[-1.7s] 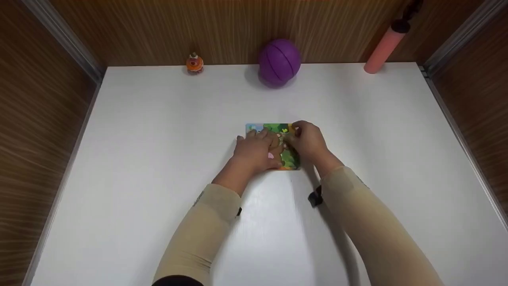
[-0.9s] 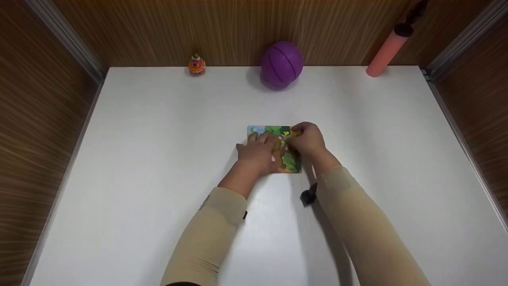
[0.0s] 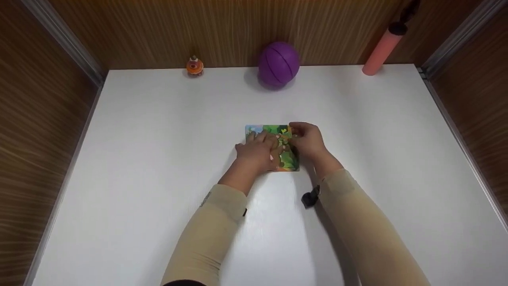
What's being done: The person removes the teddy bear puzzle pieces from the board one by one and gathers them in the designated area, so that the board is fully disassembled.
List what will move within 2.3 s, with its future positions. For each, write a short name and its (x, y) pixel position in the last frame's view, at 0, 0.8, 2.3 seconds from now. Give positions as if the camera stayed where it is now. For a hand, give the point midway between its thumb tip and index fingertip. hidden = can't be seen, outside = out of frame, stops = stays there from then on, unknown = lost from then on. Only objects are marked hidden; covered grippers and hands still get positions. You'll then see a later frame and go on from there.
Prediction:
corner puzzle piece with yellow flower: (285, 131) (307, 119) hidden
right hand: (294, 131) (316, 118) (299, 123)

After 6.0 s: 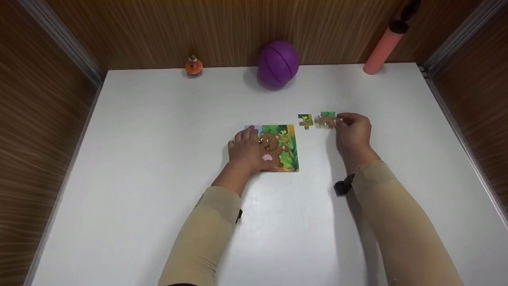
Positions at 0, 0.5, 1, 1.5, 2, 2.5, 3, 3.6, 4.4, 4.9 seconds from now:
left hand: (271, 145) (271, 145) (271, 145) (270, 145) (270, 145) (270, 145) (271, 145) (271, 145) (260, 139) (260, 139)
right hand: (340, 118) (343, 118) (342, 117) (342, 115) (310, 120) (283, 132) (269, 135) stops

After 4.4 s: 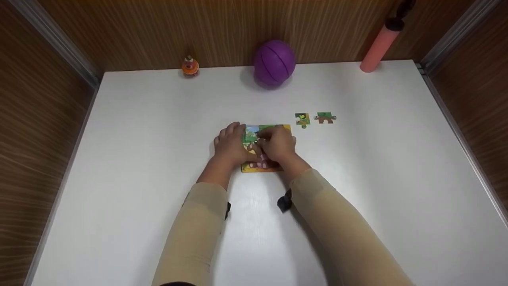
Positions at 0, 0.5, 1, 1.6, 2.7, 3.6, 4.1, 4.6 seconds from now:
corner puzzle piece with blue sky: (252, 133) (252, 133) (260, 128) (310, 115) (347, 115) stops
right hand: (261, 136) (263, 135) (271, 129) (320, 117) (360, 117) (358, 117) (360, 116) (323, 124)

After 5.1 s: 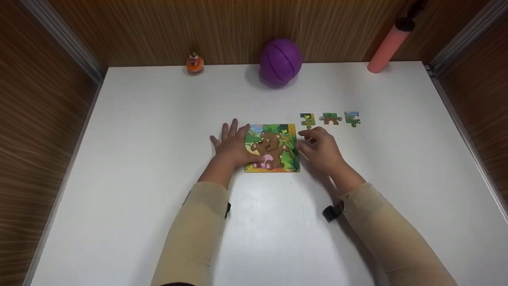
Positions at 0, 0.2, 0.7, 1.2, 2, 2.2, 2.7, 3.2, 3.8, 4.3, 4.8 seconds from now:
edge puzzle piece with bear paw and leaves: (287, 147) (287, 147) (287, 147) (287, 147) (287, 146) (287, 145) (288, 145) (286, 148) (286, 149) (302, 146) (340, 128)
right hand: (302, 138) (295, 143) (294, 145) (293, 145) (294, 145) (294, 144) (295, 145) (298, 147) (296, 152) (315, 143) (353, 128)

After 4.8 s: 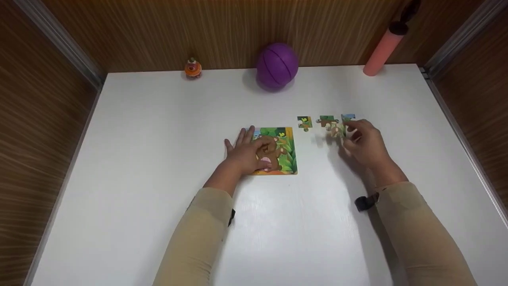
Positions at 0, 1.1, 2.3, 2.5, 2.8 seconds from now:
edge puzzle piece with bear paw and leaves: (337, 130) (373, 120) stops
right hand: (349, 130) (386, 118) (371, 123) (351, 127) (320, 131)

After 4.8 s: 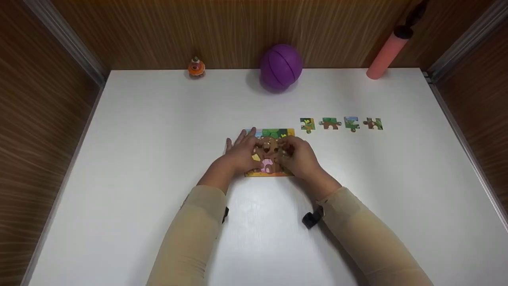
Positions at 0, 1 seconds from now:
brown bear body puzzle piece: (272, 149) (288, 149)
right hand: (282, 149) (298, 147)

